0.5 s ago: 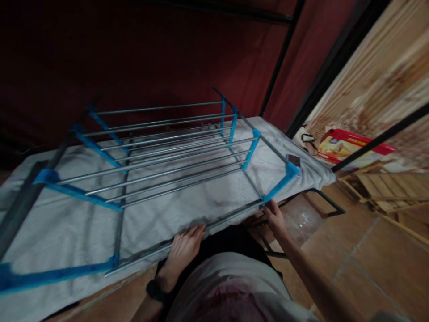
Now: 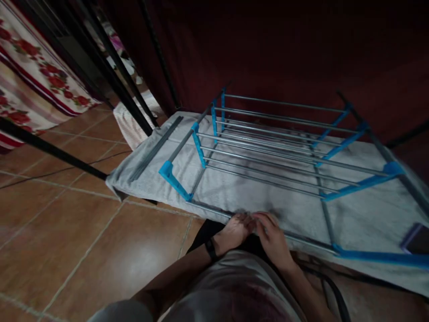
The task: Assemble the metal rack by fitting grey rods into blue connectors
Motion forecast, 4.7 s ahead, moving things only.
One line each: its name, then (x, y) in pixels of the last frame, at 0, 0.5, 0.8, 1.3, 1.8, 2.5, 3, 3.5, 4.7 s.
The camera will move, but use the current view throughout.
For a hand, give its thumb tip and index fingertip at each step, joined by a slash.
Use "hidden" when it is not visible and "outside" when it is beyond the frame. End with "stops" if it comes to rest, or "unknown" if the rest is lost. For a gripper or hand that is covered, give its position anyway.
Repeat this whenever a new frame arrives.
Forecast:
left hand: (248, 230)/(256, 225) (240, 229)/(250, 224) (185, 220)/(190, 216) (188, 204)/(189, 196) (187, 203)/(189, 196) (189, 203)/(190, 197) (192, 201)/(190, 194) (196, 195)/(188, 185) (189, 200)/(187, 188)
right hand: (259, 225)/(250, 218) (197, 209)/(190, 204) (194, 210)/(190, 202) (195, 208)/(189, 201) (196, 208)/(190, 201) (196, 207)/(190, 201) (215, 208)/(212, 195) (339, 270)/(342, 263) (331, 264)/(333, 251)

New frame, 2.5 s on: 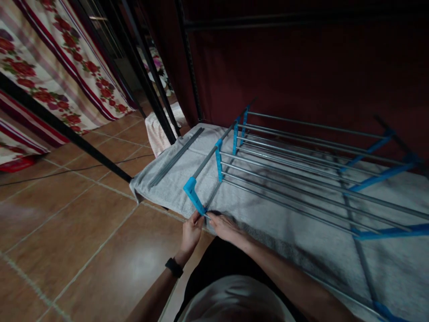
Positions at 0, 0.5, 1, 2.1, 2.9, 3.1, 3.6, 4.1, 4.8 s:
metal rack with blue connectors: (285, 186) (289, 182) (285, 180) (290, 183) (290, 178) stops
grey metal rod: (278, 257) (276, 254) (272, 248) stops
left hand: (204, 217)/(205, 210) (207, 215)/(206, 207) (212, 209)/(205, 197) (204, 213)/(203, 201) (227, 138)/(227, 146) stops
right hand: (210, 222)/(205, 215) (231, 227)/(228, 212) outside outside/(375, 311) (254, 165)/(252, 165) stops

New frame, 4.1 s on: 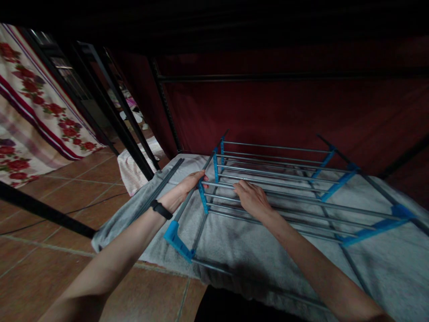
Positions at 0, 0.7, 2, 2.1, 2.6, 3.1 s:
right hand: (235, 191)/(234, 192) (236, 191)/(234, 193) (407, 216)/(399, 213) (407, 217)/(400, 213) (403, 216)/(399, 214) (385, 209)/(395, 201)

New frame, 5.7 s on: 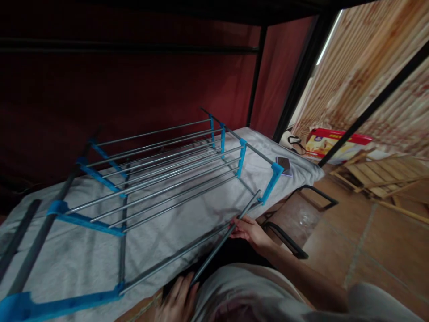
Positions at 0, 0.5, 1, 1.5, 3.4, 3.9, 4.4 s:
grey metal rod: (209, 257) (209, 251) (209, 246) (204, 249) (203, 246) stops
left hand: (194, 286)/(201, 271) (212, 253)/(216, 241) (212, 248)/(215, 236) (213, 241)/(221, 227) (213, 274)/(224, 261) (90, 316)/(100, 298) (90, 319)/(106, 297)
right hand: (235, 220)/(233, 223) (240, 217)/(238, 219) (244, 213)/(242, 222) (270, 201)/(266, 193) (140, 290)/(131, 287) (137, 293)/(121, 293) (138, 292)/(125, 292)

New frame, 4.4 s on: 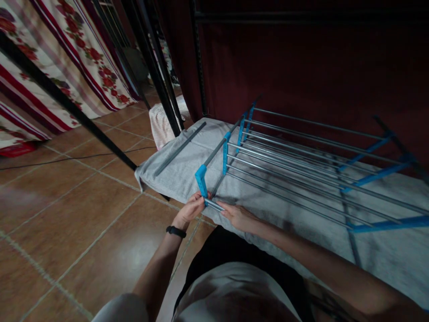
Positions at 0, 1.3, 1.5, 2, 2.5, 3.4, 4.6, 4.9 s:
left hand: (203, 199)/(208, 196) (203, 196)/(209, 192) (204, 196)/(210, 192) (204, 196)/(209, 193) (198, 192)/(210, 192) (201, 190)/(212, 194) (204, 175)/(213, 192) (203, 166)/(210, 173)
right hand: (222, 213)/(215, 204) (209, 201)/(206, 199) (208, 203)/(207, 202) (208, 203)/(207, 203) (208, 203)/(208, 203) (207, 201)/(206, 206) (235, 213)/(234, 217) (239, 199)/(237, 198)

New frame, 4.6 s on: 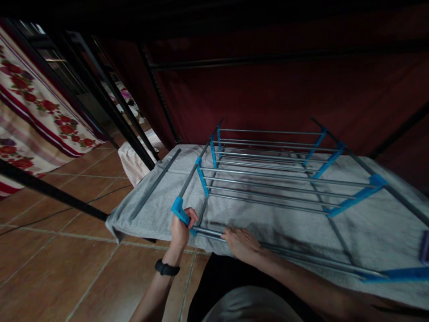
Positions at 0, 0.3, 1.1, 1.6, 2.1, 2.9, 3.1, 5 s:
left hand: (182, 206)/(196, 221) (179, 198)/(189, 202) (201, 158)/(205, 160) (201, 160)/(205, 162) (201, 159)/(205, 162) (201, 158)/(205, 162) (201, 158)/(206, 162) (159, 199)/(156, 198)
right hand: (224, 236)/(225, 240) (222, 220)/(221, 220) (227, 173)/(223, 172) (226, 173)/(224, 173) (226, 172)/(223, 170) (224, 173)/(226, 173) (224, 173)/(225, 172) (272, 213)/(266, 204)

